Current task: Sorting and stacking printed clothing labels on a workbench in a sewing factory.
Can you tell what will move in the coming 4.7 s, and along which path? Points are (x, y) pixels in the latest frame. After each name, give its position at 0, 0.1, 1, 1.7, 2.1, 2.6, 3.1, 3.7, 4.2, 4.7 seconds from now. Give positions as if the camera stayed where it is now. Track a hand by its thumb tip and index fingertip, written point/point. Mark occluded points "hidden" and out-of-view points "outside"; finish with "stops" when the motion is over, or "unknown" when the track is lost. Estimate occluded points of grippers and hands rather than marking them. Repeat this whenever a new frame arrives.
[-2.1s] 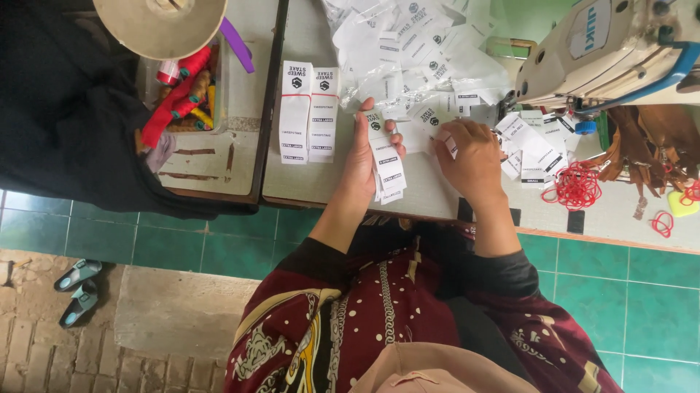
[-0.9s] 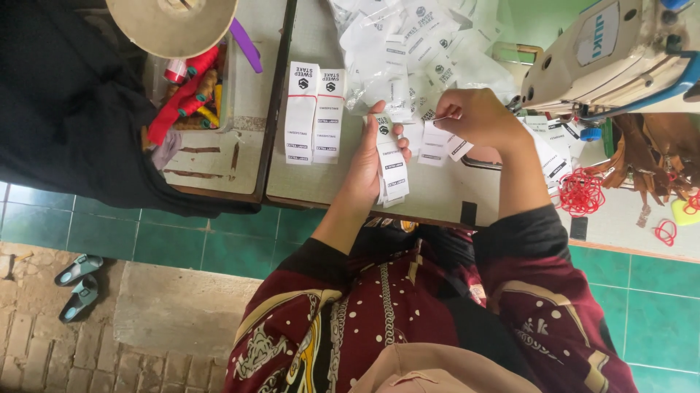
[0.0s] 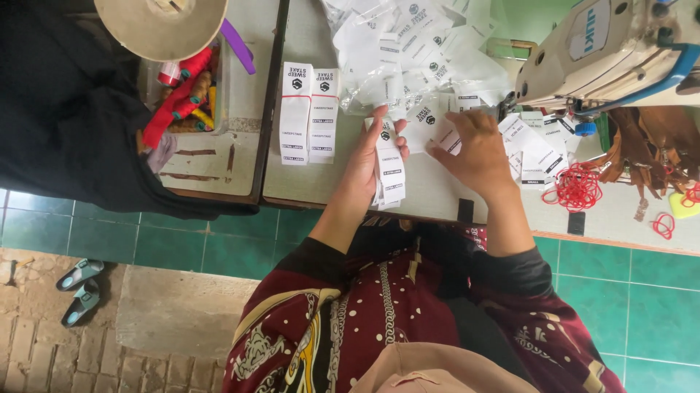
stack of white printed labels: (388, 164) (388, 164) (388, 165) (388, 165) (387, 166) (388, 165) (395, 175) (399, 178) stops
single white printed label: (440, 130) (439, 131) (438, 130) (439, 130) (437, 130) (435, 132) (427, 126) (422, 136) stops
left hand: (380, 119)/(385, 110) (380, 120)/(385, 110) (378, 119)/(386, 112) (379, 119)/(387, 112) (378, 119)/(386, 113) (381, 119)/(387, 113) (412, 139)/(395, 120) (426, 152)/(413, 126) (425, 154)/(415, 130) (427, 153)/(416, 132)
right hand: (438, 146)/(448, 117) (438, 146)/(445, 118) (442, 142)/(442, 129) (443, 139)/(442, 138) (442, 139)/(445, 133) (445, 131)/(444, 131) (408, 153)/(411, 154) (426, 145)/(426, 124) (429, 147)/(429, 129) (430, 148)/(431, 139)

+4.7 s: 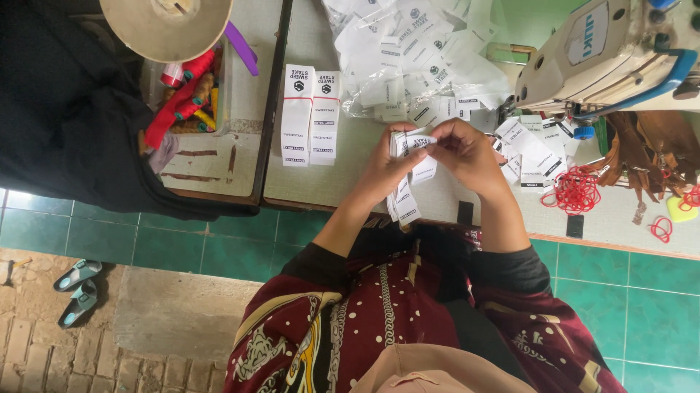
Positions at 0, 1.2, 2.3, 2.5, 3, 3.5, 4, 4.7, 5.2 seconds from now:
single white printed label: (424, 143) (438, 135) (440, 133) (440, 134) (440, 134) (440, 133) (437, 132) (419, 156) (423, 162)
left hand: (427, 155)/(417, 134) (400, 130)/(393, 118) (383, 126)/(384, 115) (383, 126)/(384, 114) (383, 126)/(385, 115) (384, 126)/(385, 115) (390, 127)/(389, 116) (410, 141)/(402, 127) (411, 147)/(409, 130)
right hand: (430, 150)/(431, 141) (449, 129)/(445, 124) (434, 144)/(446, 120) (439, 139)/(447, 120) (446, 133)/(448, 118) (445, 132)/(448, 118) (444, 132)/(446, 122) (420, 158)/(416, 124) (419, 152)/(406, 144)

